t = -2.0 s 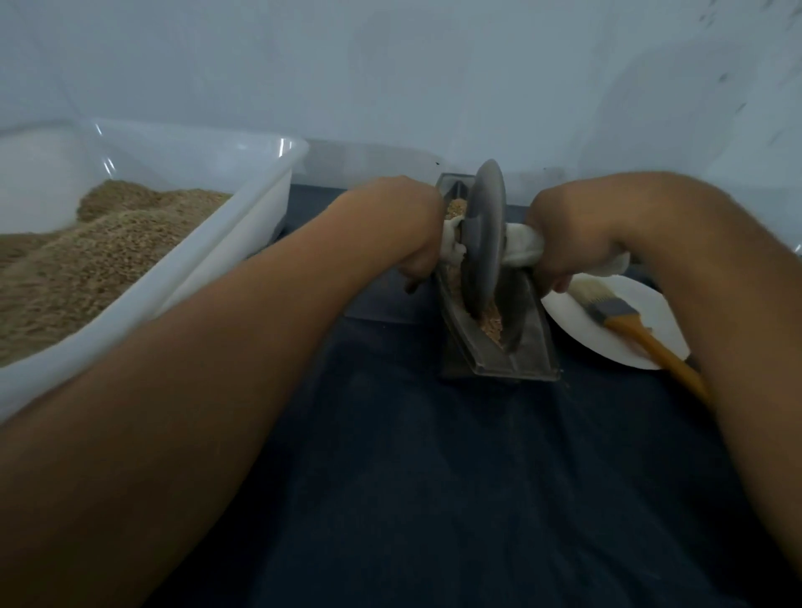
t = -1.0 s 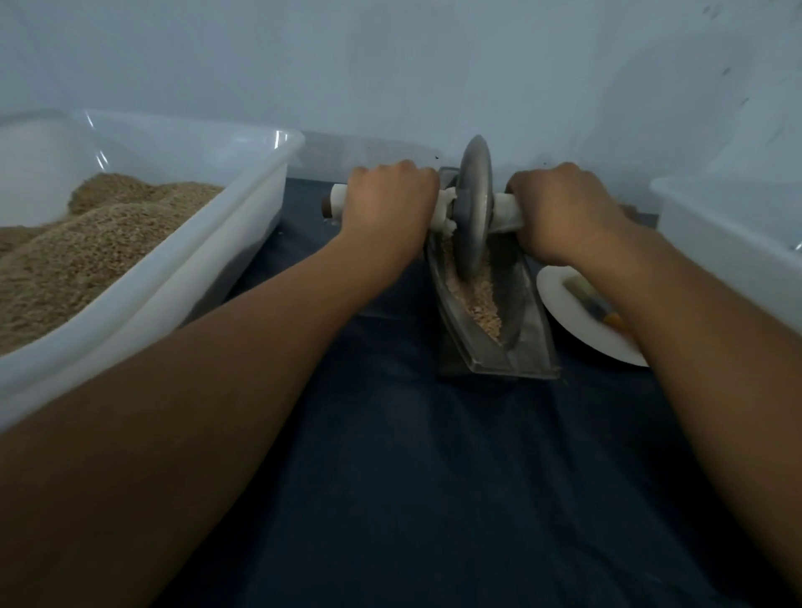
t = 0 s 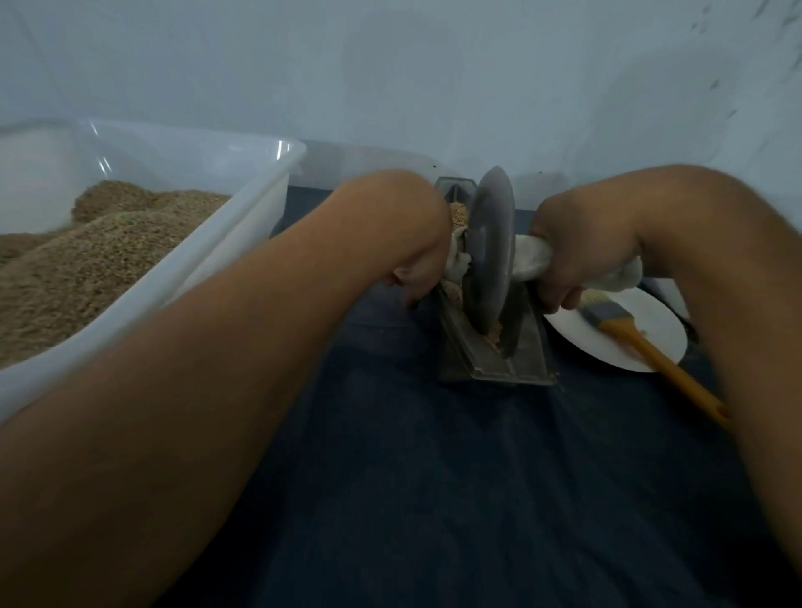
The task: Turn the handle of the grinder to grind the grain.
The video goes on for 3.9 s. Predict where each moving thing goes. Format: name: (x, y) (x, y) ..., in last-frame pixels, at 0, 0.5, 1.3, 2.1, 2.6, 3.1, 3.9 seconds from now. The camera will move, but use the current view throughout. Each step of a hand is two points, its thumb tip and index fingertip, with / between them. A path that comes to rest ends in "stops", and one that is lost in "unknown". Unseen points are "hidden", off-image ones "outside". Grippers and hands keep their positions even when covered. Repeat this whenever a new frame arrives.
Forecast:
metal grinding wheel with white-wrapped handles: (490, 251) (474, 226) (478, 236) (477, 230) (472, 222) (484, 245) (475, 226)
left hand: (419, 303)/(387, 280) (405, 240)/(411, 224) (406, 260)/(403, 230) (406, 241)/(410, 226) (399, 227)/(408, 211) (414, 288)/(397, 257) (402, 227)/(409, 218)
right hand: (543, 314)/(545, 300) (520, 253)/(518, 234) (530, 282)/(541, 268) (523, 269)/(527, 249) (524, 248)/(527, 236) (533, 302)/(539, 289) (519, 251)/(519, 238)

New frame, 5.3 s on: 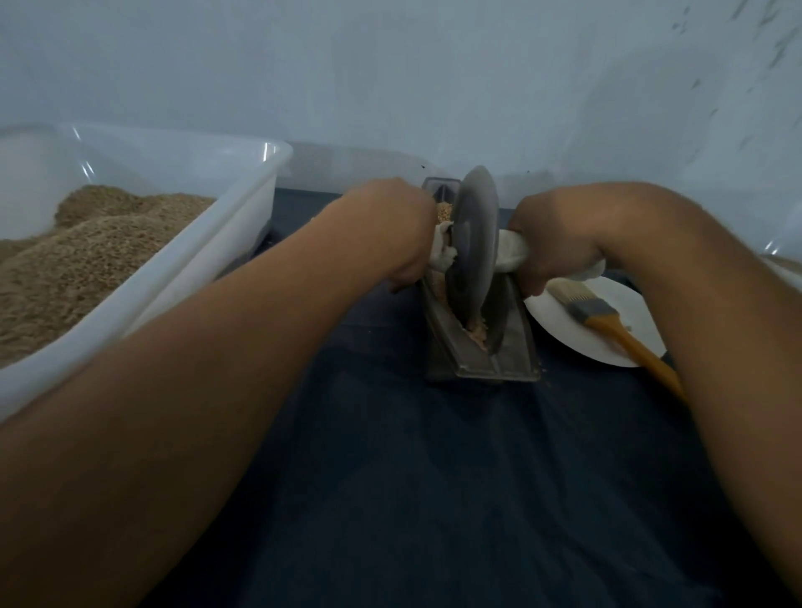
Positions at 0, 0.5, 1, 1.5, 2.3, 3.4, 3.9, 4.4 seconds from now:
metal grinding wheel with white-wrapped handles: (474, 244) (459, 219) (464, 231) (476, 250) (457, 215) (475, 243) (458, 217) (462, 232)
left hand: (397, 278)/(393, 247) (390, 215)/(401, 203) (390, 243)/(394, 227) (412, 295)/(386, 269) (393, 216)/(399, 198) (403, 272)/(395, 241) (392, 227)/(400, 210) (393, 249)/(395, 222)
right hand: (518, 295)/(522, 282) (500, 231)/(495, 203) (513, 276)/(519, 255) (525, 314)/(524, 300) (501, 223)/(503, 199) (511, 293)/(523, 277) (503, 226)/(506, 209) (510, 279)/(519, 256)

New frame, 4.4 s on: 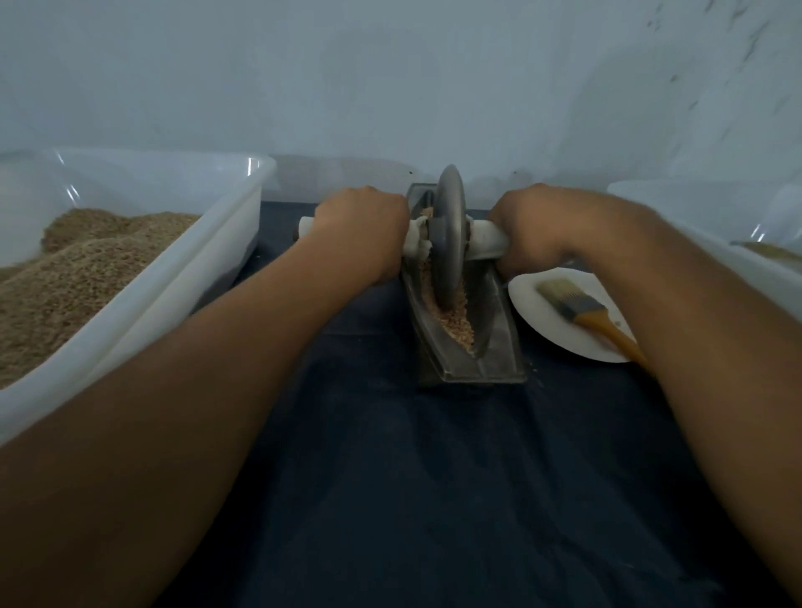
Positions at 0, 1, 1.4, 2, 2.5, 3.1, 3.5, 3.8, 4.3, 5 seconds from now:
metal grinding wheel with white-wrapped handles: (447, 237) (445, 233) (442, 226) (443, 225) (456, 246) (454, 238) (444, 223) (446, 226) (458, 250) (447, 231)
left hand: (380, 257)/(381, 230) (377, 248)/(384, 231) (373, 229)/(380, 216) (376, 230)/(385, 211) (391, 298)/(372, 260) (384, 253)/(384, 237) (376, 230)/(388, 205) (374, 236)/(383, 205) (390, 291)/(374, 259) (378, 242)/(385, 217)
right hand: (498, 281)/(506, 257) (493, 260)/(492, 242) (493, 238)/(485, 216) (490, 251)/(488, 228) (510, 293)/(512, 276) (494, 270)/(491, 246) (486, 224)/(485, 204) (492, 248)/(493, 232) (510, 298)/(513, 281) (492, 248)/(486, 226)

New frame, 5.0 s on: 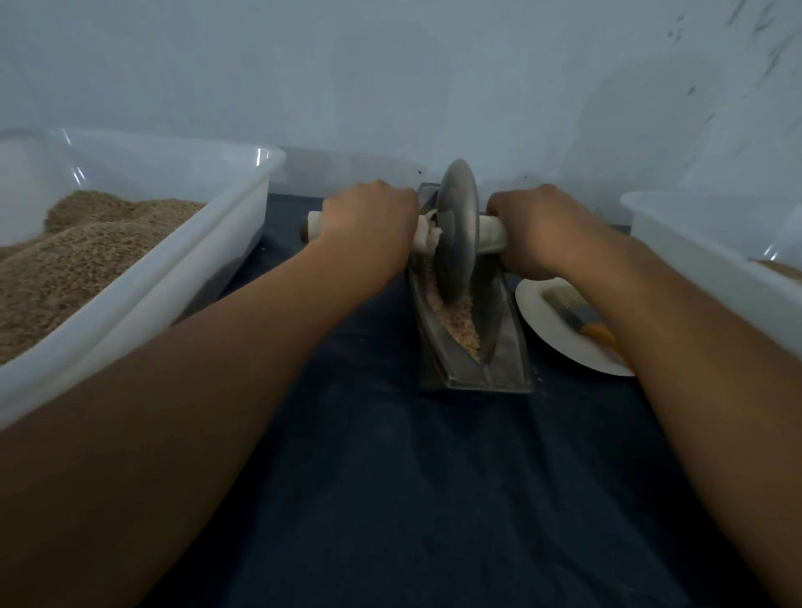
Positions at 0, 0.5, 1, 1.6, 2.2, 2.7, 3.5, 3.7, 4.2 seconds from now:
metal grinding wheel with white-wrapped handles: (456, 232) (450, 226) (464, 251) (455, 236) (452, 230) (465, 252) (451, 220) (452, 220) (462, 249)
left hand: (385, 240)/(394, 215) (379, 239)/(385, 216) (391, 287)/(380, 256) (388, 253)/(387, 238) (382, 239)/(389, 222) (401, 297)/(376, 271) (388, 216)/(394, 203) (384, 218)/(392, 202) (389, 287)/(380, 254)
right hand: (501, 251)/(495, 229) (502, 245)/(502, 227) (509, 305)/(529, 288) (500, 254)/(491, 238) (501, 255)/(499, 238) (512, 313)/(522, 295) (509, 224)/(502, 198) (502, 232)/(500, 205) (511, 297)/(527, 280)

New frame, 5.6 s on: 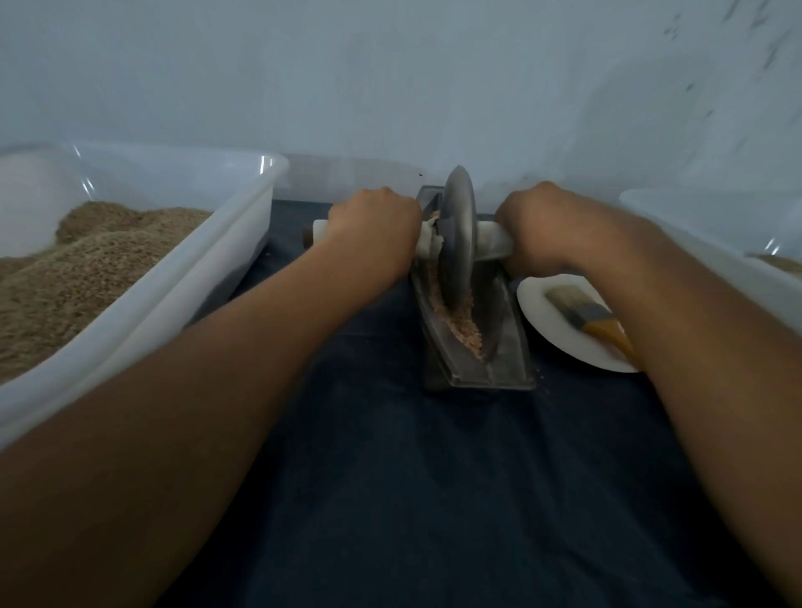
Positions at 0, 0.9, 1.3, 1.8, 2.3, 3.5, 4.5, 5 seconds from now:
metal grinding wheel with white-wrapped handles: (457, 238) (455, 240) (447, 228) (458, 259) (457, 257) (466, 264) (448, 225) (470, 265)
left hand: (386, 246)/(391, 234) (397, 253)/(396, 241) (393, 234)/(399, 219) (386, 299)/(382, 266) (391, 282)/(387, 260) (393, 313)/(391, 279) (390, 228)/(398, 210) (400, 313)/(396, 275)
right hand: (509, 274)/(516, 252) (503, 263)/(500, 240) (501, 226)/(502, 202) (512, 297)/(522, 284) (505, 284)/(512, 272) (521, 303)/(526, 280) (499, 225)/(497, 203) (520, 307)/(519, 266)

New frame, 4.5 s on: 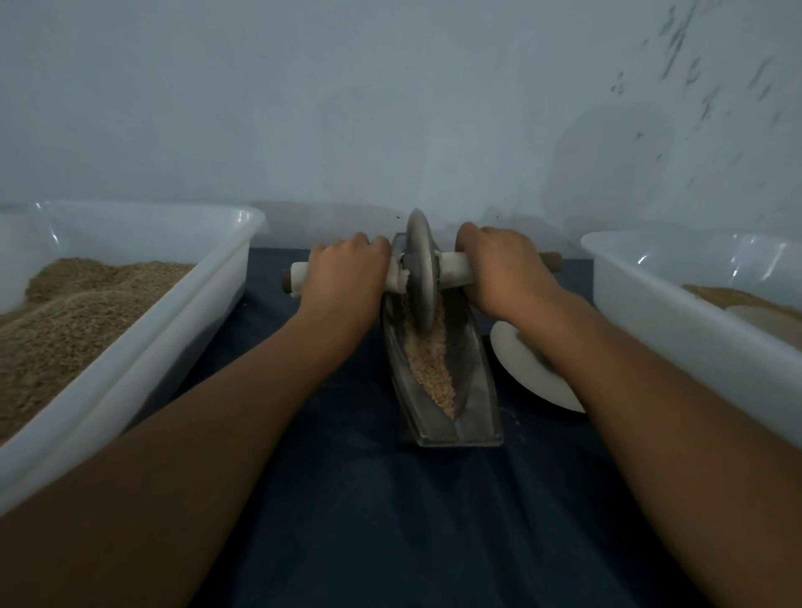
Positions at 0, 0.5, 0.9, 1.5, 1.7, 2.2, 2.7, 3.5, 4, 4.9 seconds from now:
metal grinding wheel with white-wrapped handles: (421, 272) (441, 313) (437, 308) (418, 267) (423, 274) (445, 316) (424, 276) (416, 268) (432, 318) (431, 260)
left hand: (365, 277)/(372, 259) (376, 363)/(369, 327) (370, 337)/(366, 312) (369, 282)/(382, 243) (364, 285)/(371, 254) (379, 359)/(373, 320) (362, 284)/(370, 246) (340, 294)/(344, 271) (367, 372)/(347, 328) (366, 274)/(371, 242)
right hand: (470, 270)/(467, 249) (491, 353)/(489, 311) (487, 345)/(478, 305) (473, 265)/(470, 249) (469, 289)/(469, 273) (497, 361)/(492, 315) (467, 306)/(475, 266) (459, 284)/(467, 259) (493, 342)/(502, 307) (469, 254)/(470, 254)

